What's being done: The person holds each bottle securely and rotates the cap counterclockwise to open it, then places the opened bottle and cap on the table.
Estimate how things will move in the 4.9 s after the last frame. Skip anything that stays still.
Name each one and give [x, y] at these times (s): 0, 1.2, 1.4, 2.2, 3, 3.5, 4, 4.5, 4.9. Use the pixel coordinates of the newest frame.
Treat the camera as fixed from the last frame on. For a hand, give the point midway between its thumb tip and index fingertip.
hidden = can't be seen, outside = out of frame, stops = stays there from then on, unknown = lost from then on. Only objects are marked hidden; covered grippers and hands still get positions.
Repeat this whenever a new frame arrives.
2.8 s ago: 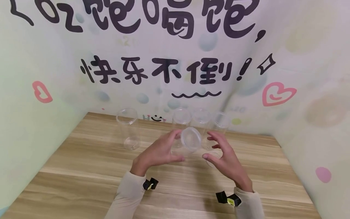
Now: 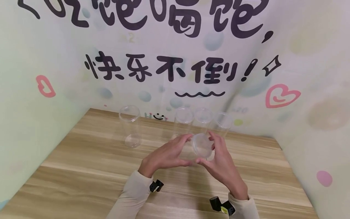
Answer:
clear round screw lid: [202, 145] [203, 149] [204, 150] stops

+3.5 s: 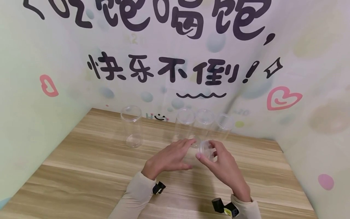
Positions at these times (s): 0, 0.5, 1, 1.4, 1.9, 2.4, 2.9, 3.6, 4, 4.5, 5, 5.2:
clear plastic jar: [190, 155] [190, 155] [191, 156] [190, 155] [189, 154] [187, 152] [185, 149] [180, 141] [178, 138] [173, 133] [167, 130] [166, 129]
clear round screw lid: [206, 151] [207, 152] [207, 153] [206, 152] [206, 151] [208, 151] [210, 149] [215, 148] [218, 147] [221, 144] [224, 144] [226, 144]
left hand: [193, 153] [195, 155] [195, 156] [195, 155] [194, 155] [192, 150] [189, 147] [184, 138] [180, 135] [174, 129] [167, 125] [166, 124]
right hand: [201, 148] [202, 150] [202, 152] [202, 151] [203, 150] [205, 149] [206, 148] [211, 147] [215, 146] [218, 144] [220, 144] [222, 144]

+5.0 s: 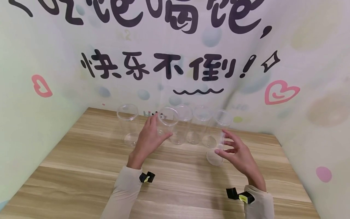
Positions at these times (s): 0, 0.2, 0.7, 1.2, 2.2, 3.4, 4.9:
clear plastic jar: [165, 128] [163, 127] [161, 126] [159, 126] [155, 126] stops
clear round screw lid: [222, 141] [224, 141] [229, 141] [234, 142] [237, 145] [235, 149] [233, 152]
left hand: [165, 123] [163, 122] [159, 121] [157, 120] [153, 120] [152, 122] [174, 132]
right hand: [218, 140] [220, 140] [225, 139] [229, 141] [233, 142] [231, 146] [230, 149]

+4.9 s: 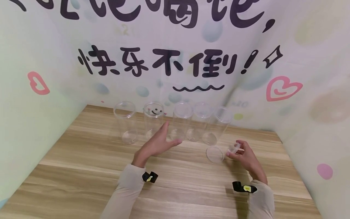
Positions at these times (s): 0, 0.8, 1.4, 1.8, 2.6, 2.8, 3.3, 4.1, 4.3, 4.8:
clear round screw lid: [234, 150] [235, 151] [237, 153] [234, 154] [232, 154] stops
left hand: [174, 129] [176, 122] [177, 122] [178, 123] [179, 123] [178, 121] stops
right hand: [230, 147] [231, 150] [232, 152] [231, 153] [230, 155] [230, 156] [230, 156] [230, 157] [230, 156] [234, 153]

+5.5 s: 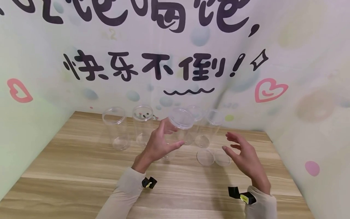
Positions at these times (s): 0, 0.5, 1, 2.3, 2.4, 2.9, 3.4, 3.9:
clear plastic jar: [173, 134] [179, 140] [181, 142] [186, 148] stops
clear round screw lid: [181, 118] [191, 128] [195, 133] [203, 142] [203, 142] [203, 144] stops
left hand: [178, 131] [184, 137] [186, 139] [190, 145] [191, 146] stops
right hand: [223, 140] [205, 136] [197, 138] [198, 140] [198, 141] [198, 142] stops

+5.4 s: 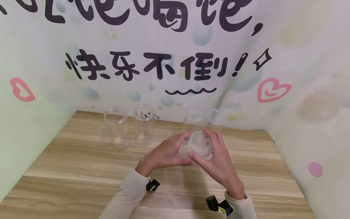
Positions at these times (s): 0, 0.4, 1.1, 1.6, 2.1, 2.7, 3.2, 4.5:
right hand: [195, 142] [196, 143] [199, 144] [205, 136] [202, 140] [199, 144] [201, 144] [198, 147]

